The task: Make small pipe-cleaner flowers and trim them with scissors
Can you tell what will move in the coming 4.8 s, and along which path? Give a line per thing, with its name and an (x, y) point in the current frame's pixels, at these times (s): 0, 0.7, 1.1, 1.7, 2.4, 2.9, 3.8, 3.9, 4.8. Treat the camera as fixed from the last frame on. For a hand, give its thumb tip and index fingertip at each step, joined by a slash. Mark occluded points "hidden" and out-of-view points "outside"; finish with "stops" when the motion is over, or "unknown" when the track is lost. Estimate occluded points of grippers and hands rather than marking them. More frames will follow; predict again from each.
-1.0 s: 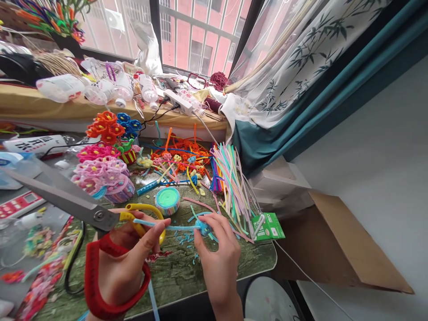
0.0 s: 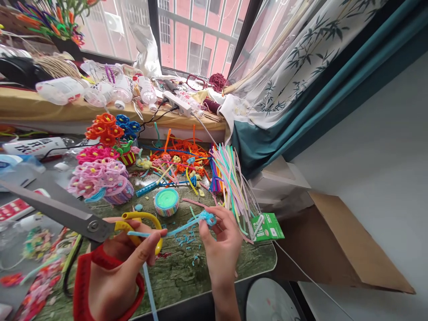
scissors with red and yellow handles: (96, 231) (99, 244) (101, 251) (100, 218) (98, 170) (130, 190) (162, 241) stops
light blue pipe-cleaner flower with stem: (196, 222) (194, 211) (191, 209) (188, 206) (191, 252) (197, 223) (201, 219) (201, 219) (198, 222)
right hand: (202, 220)/(203, 214) (202, 203)/(204, 200) (203, 199)/(203, 200) (199, 196)/(198, 198) (210, 238)/(181, 252) (196, 239)/(196, 219) (186, 230)/(189, 216) (186, 230)/(189, 216) (185, 231)/(183, 223)

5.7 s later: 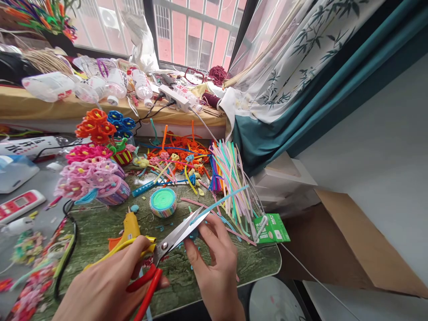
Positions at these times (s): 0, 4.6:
left hand: (150, 266)/(147, 260) (152, 283)/(154, 261)
right hand: (183, 239)/(180, 225) (198, 226)/(198, 235)

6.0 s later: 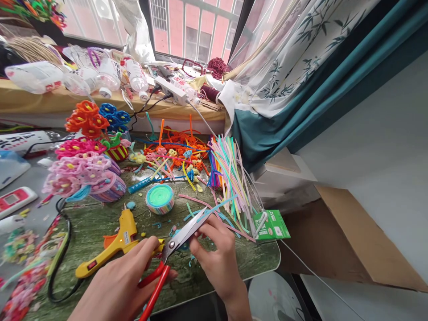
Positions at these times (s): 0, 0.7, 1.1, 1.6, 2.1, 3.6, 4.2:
left hand: (176, 261)/(160, 264) (176, 268)/(159, 264) (167, 262)/(159, 256) (167, 260)/(158, 255) (168, 266)/(158, 261) (155, 262)/(154, 259) (152, 271)/(153, 264)
right hand: (195, 233)/(187, 246) (195, 226)/(196, 244) (196, 225)/(195, 241) (196, 223)/(196, 247) (198, 225)/(201, 247) (192, 228)/(195, 244) (191, 231)/(191, 245)

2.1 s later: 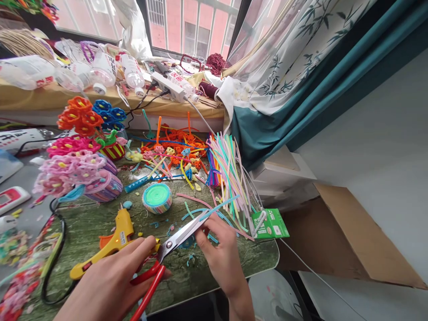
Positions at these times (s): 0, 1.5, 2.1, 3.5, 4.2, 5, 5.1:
light blue pipe-cleaner flower with stem: (189, 235) (186, 233) (184, 236) (180, 239) (175, 244) (176, 240) (176, 241)
left hand: (164, 267)/(154, 262) (152, 262)/(151, 260) (149, 271)/(149, 265) (144, 271)/(148, 262) (154, 262)/(153, 259) (156, 268)/(150, 267) (157, 268)/(151, 268)
right hand: (195, 225)/(199, 247) (189, 228)/(192, 245) (188, 231)/(188, 245) (182, 233)/(179, 251) (177, 241)/(176, 253) (182, 228)/(182, 250) (183, 230)/(182, 252)

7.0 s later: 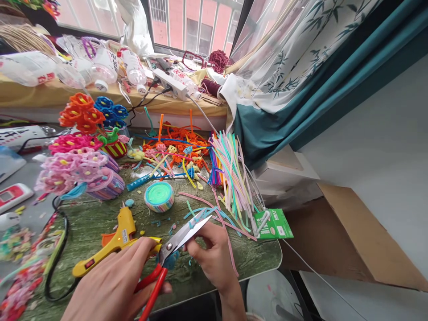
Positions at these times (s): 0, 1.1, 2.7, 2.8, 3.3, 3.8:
scissors with red and yellow handles: (166, 251) (166, 250) (155, 258) stops
light blue pipe-cleaner flower with stem: (175, 255) (176, 255) (161, 268) (159, 268) (161, 263) (164, 263)
left hand: (156, 269)/(150, 264) (154, 267)/(149, 262) (141, 282)/(140, 268) (141, 281)/(139, 270) (137, 279)/(141, 268) (137, 277)/(145, 265)
right hand: (185, 240)/(180, 255) (186, 243)/(183, 256) (168, 257)/(165, 270) (166, 259)/(163, 273) (173, 256)/(165, 267) (172, 256)/(165, 265)

